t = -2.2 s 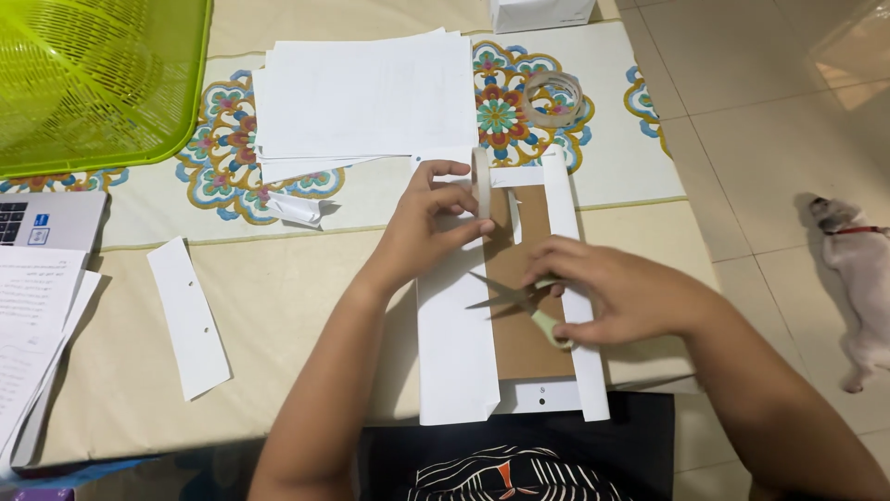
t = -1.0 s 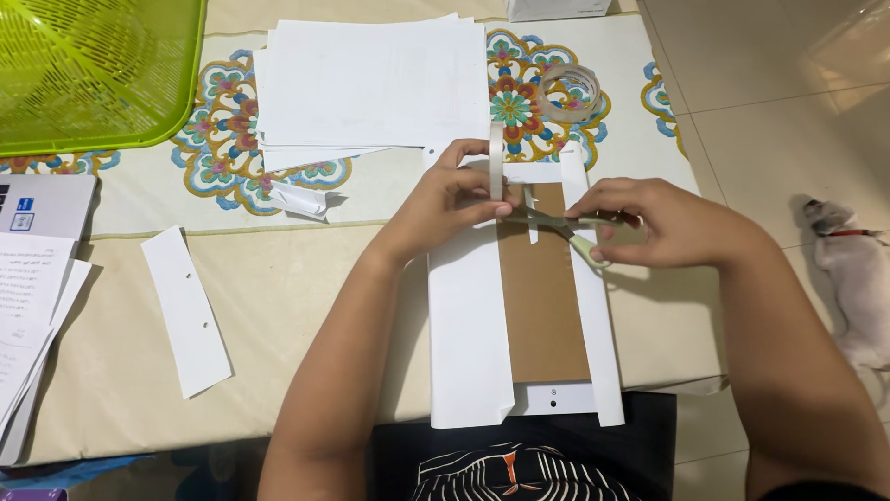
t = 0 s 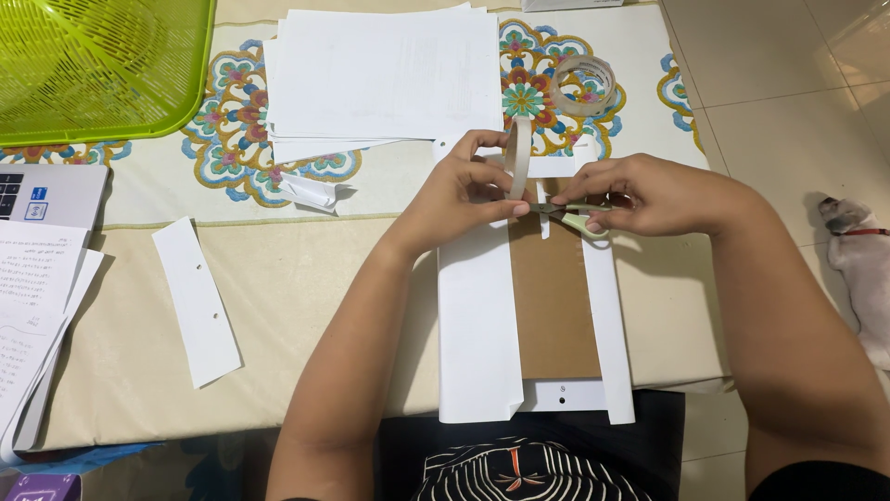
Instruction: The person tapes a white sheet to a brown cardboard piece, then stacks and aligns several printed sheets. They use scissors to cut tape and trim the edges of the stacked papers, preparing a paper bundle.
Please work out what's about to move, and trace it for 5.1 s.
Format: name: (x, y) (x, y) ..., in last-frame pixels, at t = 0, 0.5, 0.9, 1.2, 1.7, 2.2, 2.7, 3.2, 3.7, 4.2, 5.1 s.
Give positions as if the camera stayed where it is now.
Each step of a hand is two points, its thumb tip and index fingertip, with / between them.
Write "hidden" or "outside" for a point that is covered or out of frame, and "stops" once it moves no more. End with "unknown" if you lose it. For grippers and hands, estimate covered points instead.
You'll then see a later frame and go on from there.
scissors with pale green handles: (563, 213) (555, 221) (402, 274) (368, 235) (371, 237) (364, 238) (386, 251) stops
thin beige tape roll: (519, 159) (478, 127) (331, 255) (333, 274) (335, 287) stops
brown cardboard box partly wrapped in white paper: (533, 280) (533, 280) (533, 280) (533, 280) (533, 280) (533, 280) (533, 280) (533, 280) (531, 277) (538, 257) (540, 282)
left hand: (524, 210)/(526, 195) (492, 184)/(488, 170) (325, 271)/(324, 270) (334, 297)/(336, 293) (336, 305)/(340, 269) (310, 353)/(282, 309) (464, 299)/(464, 275) (504, 264)/(506, 211) (500, 292)/(438, 225) (527, 303)/(478, 221) (460, 238)/(470, 216)
right hand: (579, 228)/(551, 205) (576, 254)/(549, 204) (424, 304)/(415, 255) (388, 274)/(365, 247) (378, 276)/(376, 279) (375, 299)/(381, 279) (511, 288)/(477, 252) (519, 339)/(512, 302) (598, 289)/(615, 238) (606, 274)/(621, 222) (559, 225)/(541, 190)

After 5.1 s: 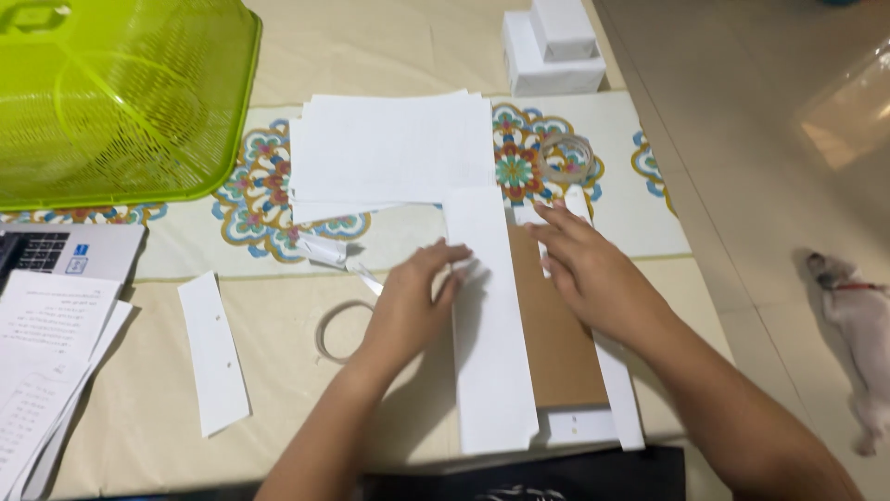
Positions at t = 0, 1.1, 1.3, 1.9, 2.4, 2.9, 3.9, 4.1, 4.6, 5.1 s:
white hole-punched sheet printed on one side: (396, 147) (396, 147) (396, 147) (399, 140) (397, 144) (399, 150) (556, 313) (558, 323) (533, 303) (523, 304)
left hand: (457, 276)/(466, 256) (444, 194)/(443, 167) (444, 193)/(442, 168) (444, 193)/(444, 169) (443, 210)/(449, 170) (440, 194)/(447, 187) (456, 363)/(472, 338) (453, 327)/(437, 292) (453, 305)/(426, 271) (448, 303)/(443, 301)
right hand: (548, 263)/(531, 231) (470, 138)/(476, 100) (471, 139)/(471, 97) (469, 138)/(477, 96) (471, 139)/(482, 113) (464, 171)/(473, 158) (607, 324)/(620, 273) (608, 324)/(621, 280) (602, 309)/(605, 280) (593, 315)/(591, 286)

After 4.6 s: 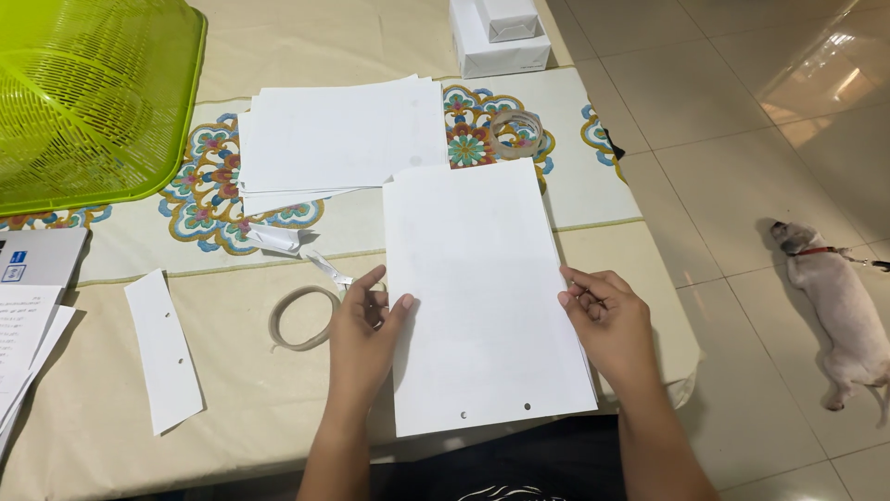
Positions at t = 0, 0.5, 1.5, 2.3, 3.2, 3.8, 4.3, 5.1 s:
white hole-punched sheet printed on one side: (484, 292) (476, 296) (568, 206) (450, 233) (495, 316) (505, 284) (512, 292) (508, 247)
left hand: (413, 302)/(386, 270) (408, 301)/(405, 300) (470, 333)/(475, 307) (364, 258)/(365, 250) (454, 379)/(465, 362) (381, 310)/(384, 307) (393, 329)/(379, 337) (457, 294)/(462, 262)
right hand: (562, 297)/(563, 268) (552, 303)/(549, 275) (654, 297)/(851, 336) (579, 309)/(601, 246) (620, 371)/(592, 355) (630, 308)/(630, 313) (646, 306)/(636, 298) (655, 266)/(671, 218)

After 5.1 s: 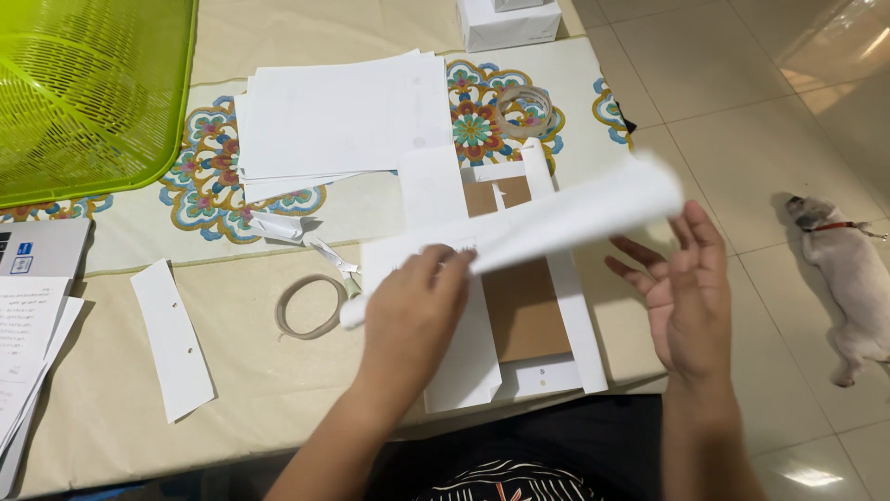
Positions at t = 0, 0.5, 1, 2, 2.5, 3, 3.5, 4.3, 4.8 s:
white hole-punched sheet printed on one side: (515, 234) (523, 261) (515, 267) (555, 248) (509, 310) (514, 301) (519, 308) (515, 305) (510, 307)
left hand: (461, 282)/(466, 250) (474, 263)/(453, 253) (483, 272)/(449, 262) (465, 319)/(498, 269) (395, 347)/(331, 278) (374, 332)/(378, 328) (395, 276)/(381, 290) (381, 284)/(371, 267) (376, 293)/(367, 259)
right hand: (668, 253)/(685, 203) (560, 247)/(568, 222) (547, 275)/(555, 247) (653, 295)/(758, 222) (649, 359)/(611, 301) (649, 337)/(646, 326) (621, 287)/(638, 287) (638, 268)/(646, 245) (635, 269)/(643, 245)

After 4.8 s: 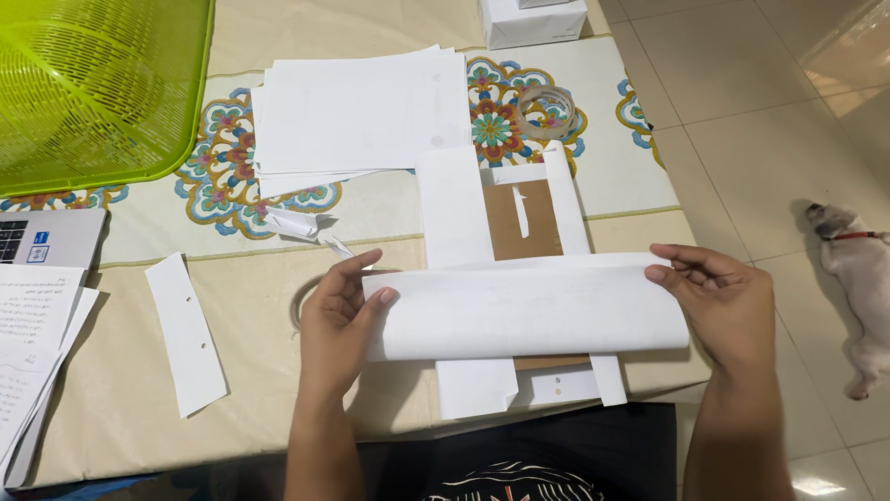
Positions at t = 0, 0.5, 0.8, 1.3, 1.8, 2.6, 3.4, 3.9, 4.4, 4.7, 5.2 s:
white hole-punched sheet printed on one side: (524, 309) (520, 306) (517, 303) (520, 302) (526, 318) (515, 298) (511, 288) (506, 292) (511, 294) (523, 293) (467, 297)
left hand: (390, 292)/(380, 258) (382, 290)/(382, 272) (379, 285)/(381, 270) (381, 280)/(379, 260) (383, 296)/(383, 284) (389, 279)/(400, 263) (495, 310)/(434, 278) (446, 315)/(359, 275) (413, 317)/(315, 281) (422, 322)/(343, 277) (486, 208)/(488, 183)
right hand: (651, 272)/(660, 248) (651, 267)/(658, 248) (648, 259)/(657, 247) (644, 254)/(652, 247) (657, 272)/(649, 256) (645, 269)/(580, 268) (513, 305)/(546, 264) (583, 321)/(594, 260) (634, 329)/(636, 298) (645, 346)/(649, 319) (554, 467)/(537, 395)

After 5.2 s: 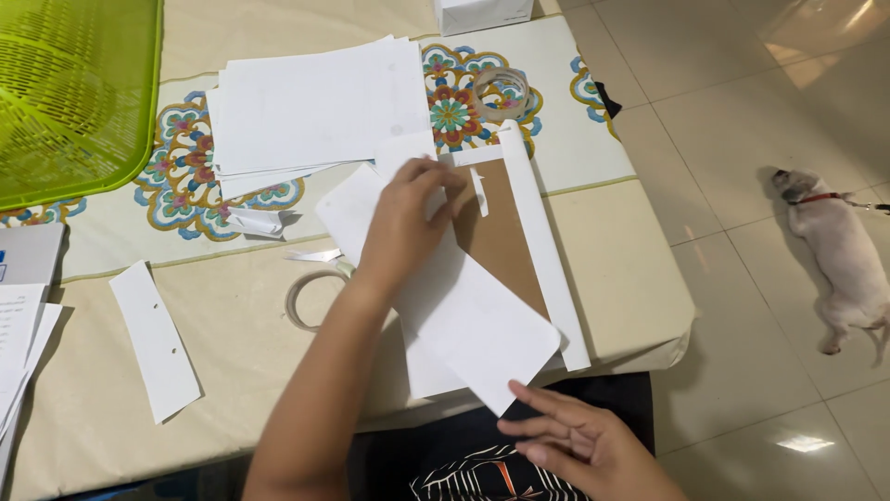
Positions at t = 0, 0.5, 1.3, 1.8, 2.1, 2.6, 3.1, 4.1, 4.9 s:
white hole-punched sheet printed on one side: (439, 287) (469, 259) (474, 299) (495, 264) (496, 265) (505, 260) (516, 275) (485, 261) (453, 257)
left hand: (453, 197)/(453, 172) (493, 280)/(467, 218) (482, 297)/(419, 243) (512, 276)/(494, 219) (472, 266)/(483, 226) (493, 262)/(489, 214) (464, 309)/(490, 289) (418, 276)/(417, 267) (302, 282)/(309, 280)
right hand: (534, 447)/(516, 378) (528, 435)/(515, 355) (512, 461)/(497, 403) (511, 467)/(500, 383) (536, 427)/(528, 367) (538, 416)/(547, 349) (608, 387)/(595, 326) (561, 279)/(553, 266) (607, 238)/(601, 227)

